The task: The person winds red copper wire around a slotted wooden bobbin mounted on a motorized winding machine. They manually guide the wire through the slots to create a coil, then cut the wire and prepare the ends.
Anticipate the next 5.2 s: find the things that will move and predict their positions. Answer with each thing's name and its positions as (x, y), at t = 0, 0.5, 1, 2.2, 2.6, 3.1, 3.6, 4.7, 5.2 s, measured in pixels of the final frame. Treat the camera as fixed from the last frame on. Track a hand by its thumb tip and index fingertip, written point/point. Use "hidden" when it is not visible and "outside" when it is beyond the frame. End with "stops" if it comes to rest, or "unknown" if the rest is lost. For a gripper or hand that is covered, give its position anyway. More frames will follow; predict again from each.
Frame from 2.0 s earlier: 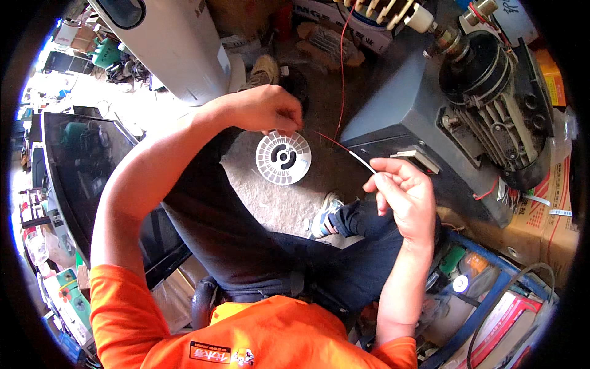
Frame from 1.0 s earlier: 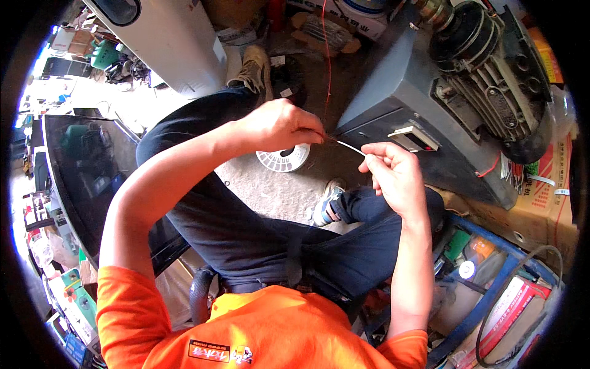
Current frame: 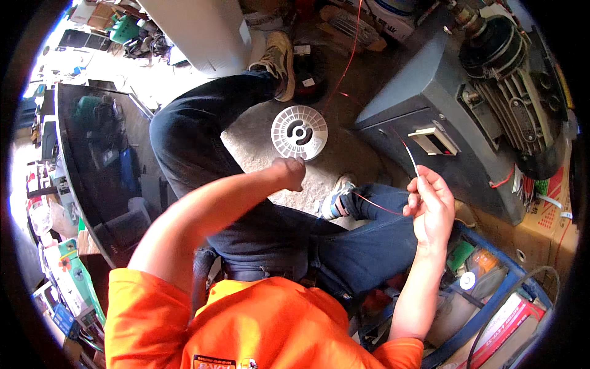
white insulating sleeve: (415, 166) (415, 175) (417, 194) (455, 244) (456, 249) (443, 259) (436, 255) (411, 238) (407, 232)
red copper wire: (355, 103) (353, 166) (384, 118) (468, 159) (484, 178) (462, 180) (446, 183) (422, 185) (404, 162)
left hand: (299, 188)/(295, 171) (272, 138)/(271, 138) (306, 93)/(304, 93) (346, 247)/(348, 241) (368, 265)/(376, 251) (358, 275)/(371, 261) (355, 257)/(365, 242) (355, 259)/(366, 242) (349, 248)/(354, 238)
right hand: (424, 176)/(419, 168) (422, 180)/(418, 168) (416, 195)/(415, 190) (463, 237)/(460, 238) (470, 240)/(466, 237) (449, 251)/(445, 250) (436, 250)/(436, 250) (416, 226)/(413, 232) (408, 222)/(407, 226)

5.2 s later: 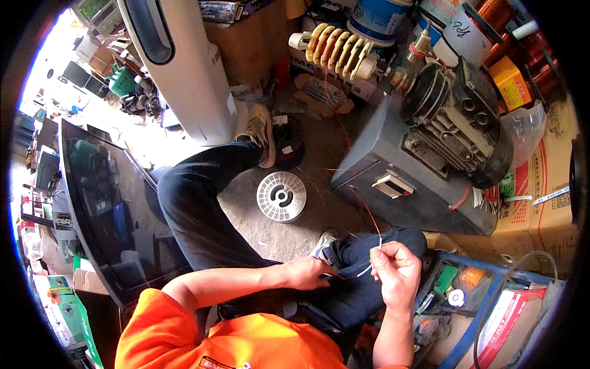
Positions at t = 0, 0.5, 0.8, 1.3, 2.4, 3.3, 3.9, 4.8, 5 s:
white insulating sleeve: (374, 260) (367, 255) (358, 260) (352, 250) (341, 248) (364, 225) (359, 232) (390, 246) (389, 250)
red copper wire: (367, 208) (362, 210) (363, 196) (362, 187) (330, 186) (320, 174) (330, 193) (350, 202) (353, 196)
left hand: (333, 287)/(336, 279) (327, 296)/(335, 285) (338, 302)/(341, 300) (347, 293)/(351, 291) (335, 267)/(335, 271) (306, 268)/(303, 265) (353, 275)/(357, 278) (344, 249)/(337, 241) (347, 217)/(332, 204)
right hand: (373, 253)/(373, 256) (366, 245)/(367, 251) (358, 249)/(356, 252) (352, 237)/(351, 242) (340, 250)/(339, 248) (359, 225)/(359, 233) (356, 231)/(355, 238) (388, 246)/(385, 247) (387, 249)/(383, 253)

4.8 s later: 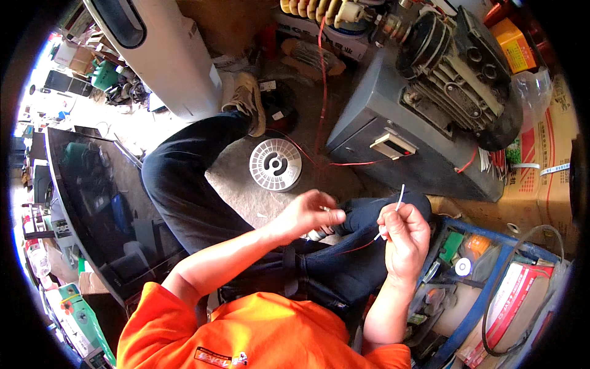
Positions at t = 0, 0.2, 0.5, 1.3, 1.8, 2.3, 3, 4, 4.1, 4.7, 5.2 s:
white insulating sleeve: (394, 213) (393, 218) (403, 215) (455, 184) (484, 177) (462, 184) (367, 163) (322, 149) (308, 153) (285, 193) (278, 195)
red copper wire: (346, 164) (348, 157) (343, 152) (386, 124) (359, 120) (326, 131) (294, 110) (252, 124) (254, 123) (245, 131) (275, 125)
left hand: (343, 217)/(335, 208) (344, 181)/(328, 169) (336, 163)/(344, 166) (315, 116)/(335, 142) (275, 94)/(292, 128) (268, 108)/(292, 121) (277, 154)/(291, 119) (243, 195)/(233, 202) (243, 202)/(231, 205) (200, 152)/(209, 163) (267, 193)/(270, 190)
right hand: (391, 213)/(388, 215) (390, 217)/(386, 221) (403, 217)/(397, 222) (460, 196)/(446, 185) (492, 188)/(480, 177) (472, 204)/(467, 190) (376, 174)/(371, 164) (333, 148)/(331, 145) (318, 152)/(316, 149) (293, 195)/(284, 201) (289, 195)/(280, 197)

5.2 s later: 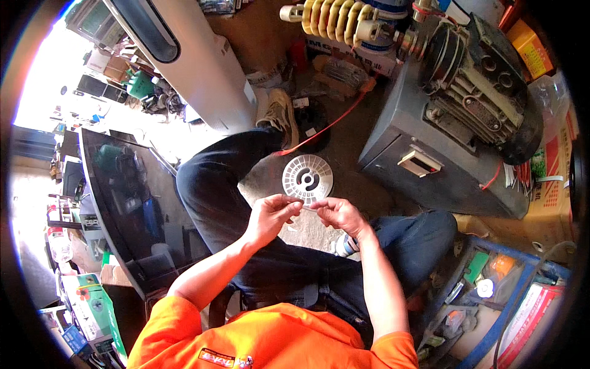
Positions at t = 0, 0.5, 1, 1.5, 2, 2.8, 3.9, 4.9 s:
white insulating sleeve: (309, 208) (294, 226) (292, 229) hidden hidden hidden hidden hidden
red copper wire: (309, 140) (324, 129) (350, 104) (386, 55) (354, 30) (343, 35) (337, 56) (330, 76)
slotted wooden bobbin: (334, 19) (334, 19) (334, 19) (334, 19) (363, 28) (363, 31) (370, 34) (362, 34)
left hand: (298, 205)/(301, 203) (296, 211)/(296, 208) (356, 98)/(352, 108) (402, 30)/(383, 26) (368, 11)/(356, 12) (350, 37)/(344, 36) (333, 62)/(332, 62) (311, 90)/(314, 87)
right hand: (319, 209)/(311, 211) (290, 234)/(289, 227) (300, 226)/(299, 228) (306, 227)/(308, 228) (315, 212)/(321, 197) outside/(381, 2) outside outside

